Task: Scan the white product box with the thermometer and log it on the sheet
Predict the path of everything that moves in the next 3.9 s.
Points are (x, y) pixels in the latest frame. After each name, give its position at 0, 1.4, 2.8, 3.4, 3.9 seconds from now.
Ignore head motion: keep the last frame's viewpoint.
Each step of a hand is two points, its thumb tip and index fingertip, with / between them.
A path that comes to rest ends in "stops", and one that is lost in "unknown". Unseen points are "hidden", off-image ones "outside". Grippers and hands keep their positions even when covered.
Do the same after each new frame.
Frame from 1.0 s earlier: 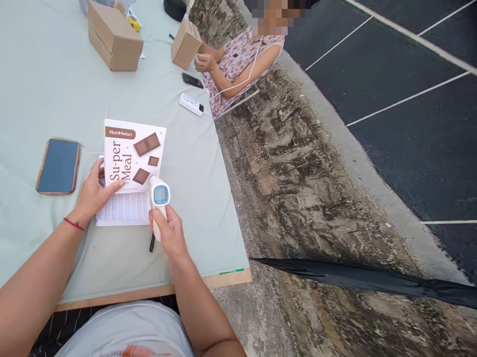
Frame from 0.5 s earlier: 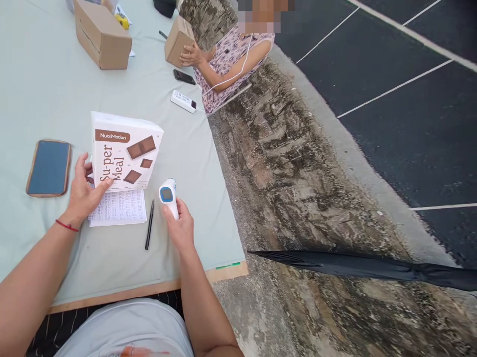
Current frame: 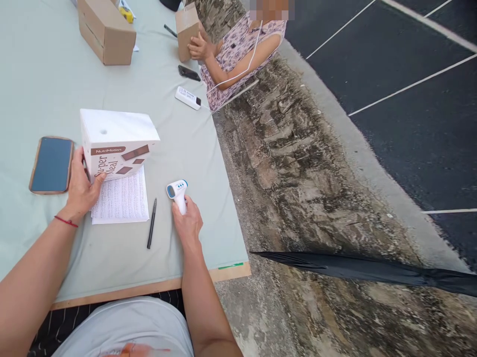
black pen: (151, 224) (172, 212) (166, 216) (176, 225) (173, 244)
left hand: (110, 171)/(92, 146) (136, 218)/(141, 201) (133, 218)/(136, 194) (135, 225)/(138, 200) (136, 225)/(139, 201)
right hand: (175, 204)/(183, 196) (159, 207)/(164, 212) (164, 223)/(159, 204) (164, 218)/(165, 220) (150, 229)/(151, 230)

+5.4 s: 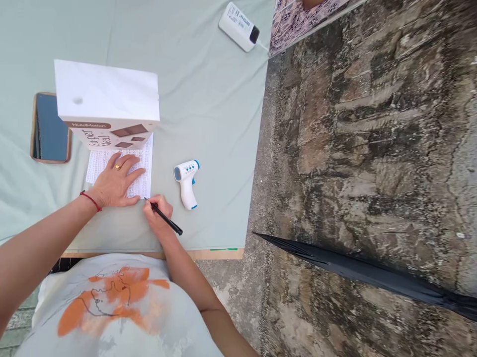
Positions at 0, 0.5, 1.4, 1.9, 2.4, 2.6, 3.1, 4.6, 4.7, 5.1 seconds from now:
white Super Meal product box: (108, 105) (108, 105) (108, 105) (108, 105) (108, 105) (108, 105) (108, 105) (103, 115) (103, 113) (60, 32)
black pen: (165, 217) (166, 217) (167, 218) (166, 217) (166, 217) (166, 216) (166, 217) (151, 212) stops
left hand: (139, 196)/(144, 173) (139, 196)/(144, 173) (139, 196)/(143, 172) (139, 196)/(143, 172) (139, 196)/(144, 173) (139, 196)/(143, 173) (138, 195)/(142, 172) (92, 138)/(70, 89) (93, 138)/(80, 95) (71, 80)/(16, 10)
right hand: (148, 202)/(149, 206) (148, 203)/(148, 206) (149, 202)/(150, 205) (150, 202)/(150, 206) (150, 202)/(151, 206) (150, 202)/(151, 206) (150, 203)/(150, 205) (139, 194)/(141, 185) stops

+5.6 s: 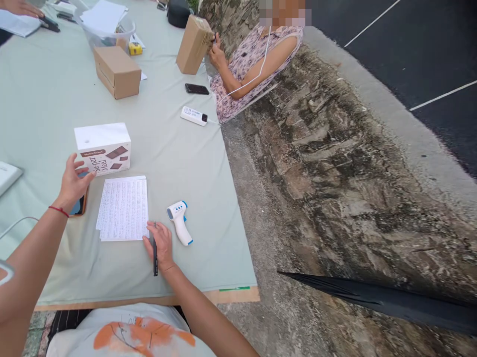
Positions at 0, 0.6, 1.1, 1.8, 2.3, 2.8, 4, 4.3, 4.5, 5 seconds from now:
black pen: (155, 253) (153, 256) (151, 257) (150, 259) (149, 257) (151, 256) (152, 255) (145, 257) (160, 258) (161, 240)
stapled paper log sheets: (123, 208) (123, 208) (125, 211) (127, 221) (122, 221) (130, 222) (132, 228) (129, 223) (123, 211) (120, 214)
left hand: (100, 173)/(81, 155) (110, 236)/(112, 224) (108, 230)/(111, 231) (107, 246)/(113, 246) (86, 217)/(88, 206) (109, 237)/(114, 213) (119, 217)/(107, 194) (111, 207)/(111, 200) (108, 206)/(112, 201) (109, 215)/(116, 209)
right hand: (146, 236)/(145, 228) (148, 237)/(147, 228) (144, 239)/(149, 225) (148, 238)/(156, 222) (146, 238)/(149, 226) (146, 237)/(149, 225) (147, 236)/(153, 222) (158, 238)/(157, 223) (178, 238)/(168, 223) (161, 222)/(169, 202)

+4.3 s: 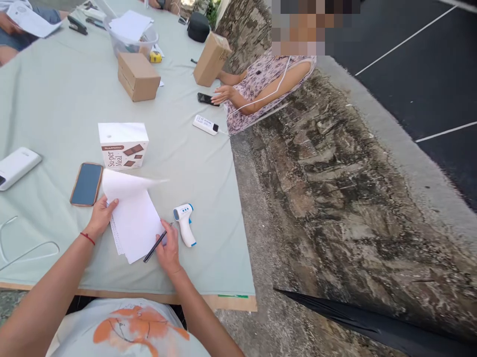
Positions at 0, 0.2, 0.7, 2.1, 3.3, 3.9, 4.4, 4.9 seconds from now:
black pen: (155, 247) (171, 249) (180, 232) stops
stapled paper log sheets: (136, 217) (132, 205) (131, 206) (150, 217) (139, 228) (132, 237) stops
left hand: (121, 199)/(120, 194) (119, 198)/(120, 195) (121, 206)/(126, 202) (156, 277)/(170, 269) (137, 233)/(133, 222) (124, 224)/(121, 226) (127, 218)/(122, 196) (134, 222)/(134, 204)
right hand: (161, 236)/(162, 221) (181, 238)/(172, 222) (168, 219)/(177, 201) (168, 230)/(156, 222) (162, 216)/(157, 215) (153, 210)/(157, 205) (123, 234)/(130, 214) (139, 221)/(136, 210)

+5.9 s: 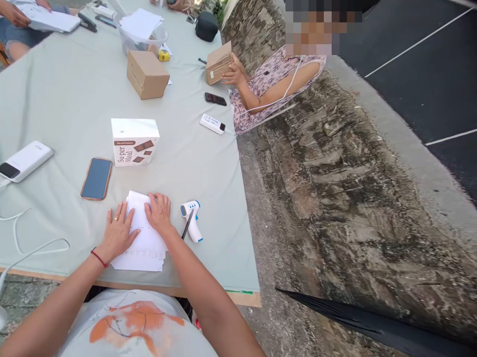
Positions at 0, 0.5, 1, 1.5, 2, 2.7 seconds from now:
left hand: (137, 227)/(133, 210) (139, 266)/(130, 228) (145, 220)/(141, 196) (146, 219)/(144, 200) (145, 218)/(148, 200) (148, 222)/(145, 197)
right hand: (147, 204)/(147, 195) (138, 212)/(145, 196) (135, 216)/(142, 198) (137, 230)/(148, 206) (134, 226)/(147, 200) (139, 229)/(161, 206)

